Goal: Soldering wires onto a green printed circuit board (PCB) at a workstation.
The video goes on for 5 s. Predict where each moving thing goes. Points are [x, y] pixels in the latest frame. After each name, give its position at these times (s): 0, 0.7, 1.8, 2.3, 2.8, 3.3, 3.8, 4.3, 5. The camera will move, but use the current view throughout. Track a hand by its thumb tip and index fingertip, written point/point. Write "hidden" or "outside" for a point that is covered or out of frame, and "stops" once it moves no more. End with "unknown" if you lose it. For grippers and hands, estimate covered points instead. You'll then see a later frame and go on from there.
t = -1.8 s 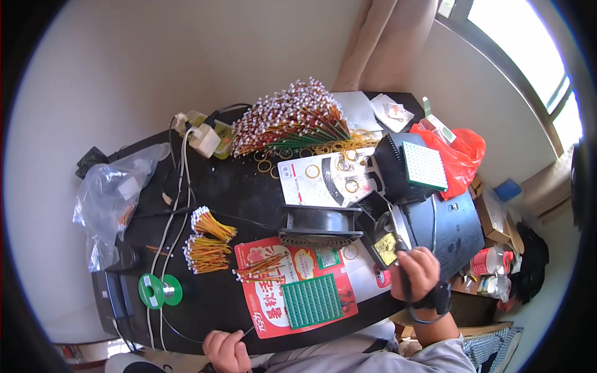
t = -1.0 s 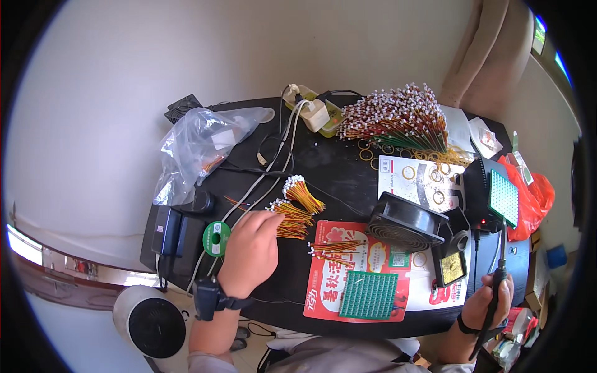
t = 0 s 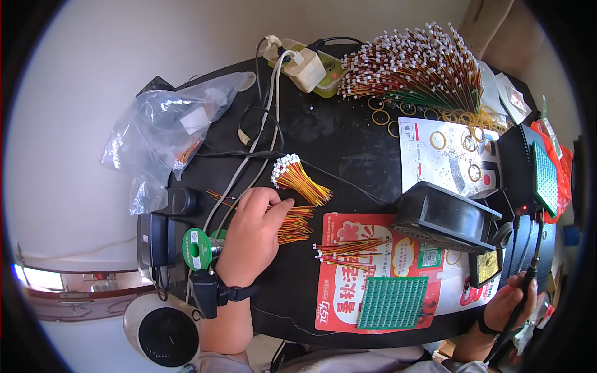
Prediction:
small bunch of red-yellow wires: [291, 219] [289, 208] [359, 250] [362, 246] [353, 251] stops
red-yellow wire with white connector: hidden hidden hidden hidden hidden hidden [330, 257] [319, 285] [379, 330]
left hand: [273, 220]/[289, 201] [267, 217]/[281, 193] [337, 262]/[357, 241] [346, 260]/[359, 244] [319, 274]/[329, 246] [333, 266]/[332, 247] [317, 254]/[320, 252] [297, 275]/[309, 265] [356, 320]/[368, 315]

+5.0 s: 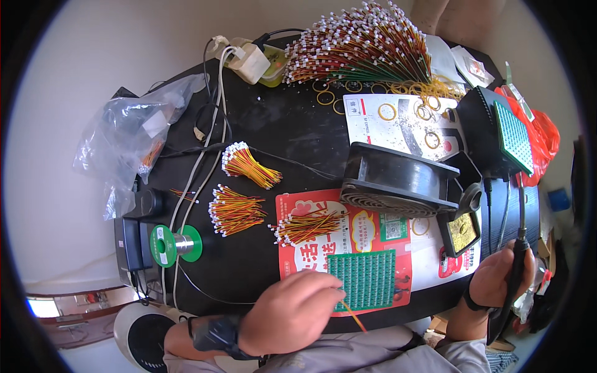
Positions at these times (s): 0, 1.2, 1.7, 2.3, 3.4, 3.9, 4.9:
black soldering iron: [520, 248] [442, 296] [441, 302] [424, 285] [433, 288] [432, 288] [427, 302]
red-yellow wire with white connector: [349, 311] [323, 282] [337, 321] [324, 284] [326, 271] [328, 267] [332, 276]
left hand: [323, 302]/[333, 295] [296, 266]/[303, 261] [322, 294]/[328, 290] [322, 282]/[322, 283] [329, 289]/[331, 267] [323, 283]/[326, 255] [326, 279]/[327, 272]
right hand: [510, 262]/[527, 251] [443, 324]/[461, 288] [438, 339]/[455, 290] [431, 315]/[438, 275] [431, 321]/[446, 283] [423, 322]/[444, 285] [432, 313]/[445, 288]

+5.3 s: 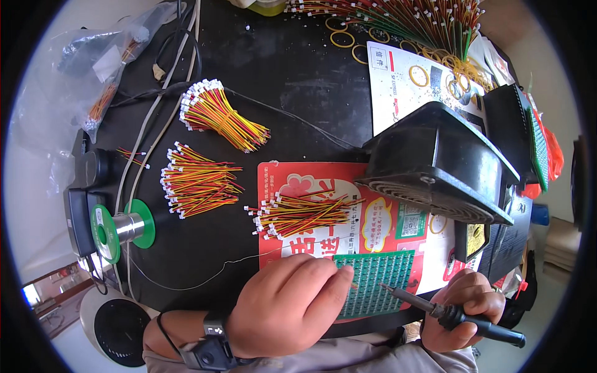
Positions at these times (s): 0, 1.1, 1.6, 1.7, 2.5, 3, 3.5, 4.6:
black soldering iron: [450, 316] [406, 312] [402, 308] [402, 307] [399, 308] [413, 307] [406, 307] [409, 310]
red-yellow wire with white connector: [351, 283] [327, 268] stops
left hand: [334, 288]/[345, 276] [308, 286]/[319, 272] [307, 290]/[322, 270] [308, 289]/[323, 270] [310, 293]/[323, 270] [312, 292]/[324, 270] [313, 288]/[328, 272] [308, 287]/[322, 272]
right hand: [467, 334]/[469, 305] [391, 337]/[423, 303] [380, 333]/[415, 298] [379, 332]/[415, 299] [376, 329]/[411, 299] [396, 334]/[432, 299] [389, 334]/[427, 299] [383, 333]/[417, 300]

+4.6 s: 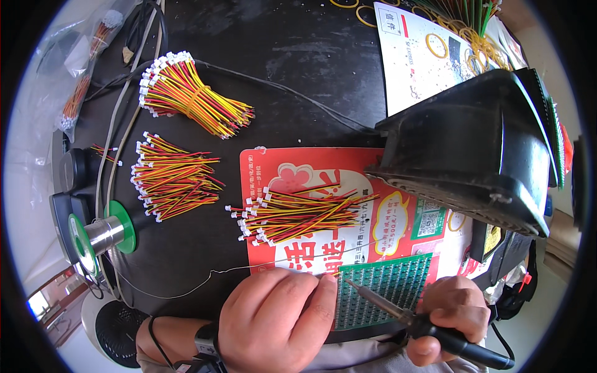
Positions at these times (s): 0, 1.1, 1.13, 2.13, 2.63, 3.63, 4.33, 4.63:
black soldering iron: [421, 325] [412, 322] [413, 322] [429, 326] [438, 326] stops
red-yellow wire with white connector: hidden hidden hidden hidden hidden [285, 241] [311, 271] [323, 276]
left hand: [307, 295]/[323, 280] [313, 294]/[328, 281] [313, 294]/[328, 281] [310, 295]/[324, 283] [286, 263]/[290, 240] [264, 251]/[264, 242] [310, 305]/[314, 278] [307, 305]/[314, 297]
right hand: [391, 351]/[431, 313] [389, 348]/[428, 309] [390, 348]/[428, 309] [418, 355]/[450, 314] [435, 354]/[460, 313] [422, 347]/[455, 311] stops

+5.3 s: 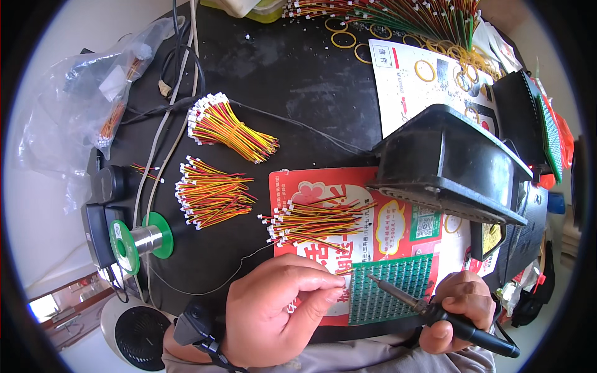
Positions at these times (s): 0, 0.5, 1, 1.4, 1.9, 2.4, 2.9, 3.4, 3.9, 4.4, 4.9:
black soldering iron: [434, 315] [431, 318] [415, 313] [412, 314] [418, 317] [413, 317] [408, 316] [416, 320] [428, 317] [417, 315] [412, 315]
red-yellow wire with white connector: [341, 286] [349, 286] [343, 278] [344, 277] [343, 277] [339, 281] [341, 280] [341, 279] [348, 274] [346, 277] [343, 277]
left hand: [331, 287]/[333, 281] [333, 297]/[346, 290] [327, 297]/[338, 281] [330, 299]/[339, 280] [330, 298]/[340, 281] [325, 297]/[340, 285] [320, 299]/[336, 282] [323, 297]/[336, 282] [333, 295]/[350, 278] [326, 293]/[339, 281] [332, 292]/[349, 277]
right hand: [424, 333]/[451, 302] [420, 337]/[447, 307] [397, 333]/[430, 304] [395, 332]/[427, 304] [401, 340]/[434, 306] [396, 338]/[429, 306] [390, 335]/[424, 305] [399, 342]/[430, 309] [415, 339]/[444, 308] [397, 335]/[428, 305] [395, 336]/[427, 305]

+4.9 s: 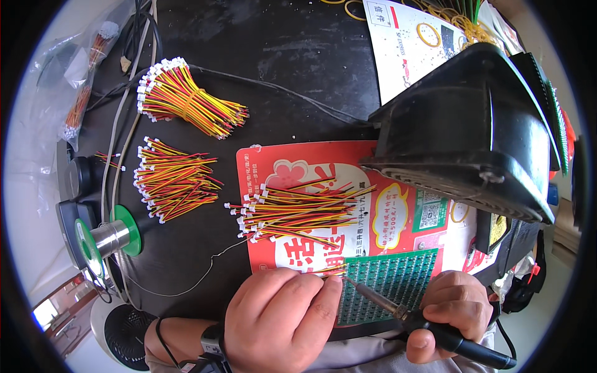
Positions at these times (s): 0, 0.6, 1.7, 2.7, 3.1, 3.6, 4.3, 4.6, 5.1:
black soldering iron: [415, 322] [426, 325] hidden [429, 321] [435, 326] [433, 333] [414, 324] [414, 325] [406, 323]
red-yellow wire with white connector: [333, 275] [332, 273] [319, 276] stops
red-yellow wire with white connector: hidden hidden [304, 232] [344, 327] [340, 328] [338, 297] [336, 281] [338, 282] [331, 281]
left hand: [321, 293]/[340, 277] [313, 295]/[329, 279] [271, 251]/[280, 241] [327, 321]/[334, 312] [331, 312]/[340, 310] [316, 302]/[336, 294] [312, 300]/[327, 285] [315, 302]/[331, 285] [318, 302]/[334, 285]
right hand: [395, 346]/[431, 310] [416, 349]/[446, 311] unknown

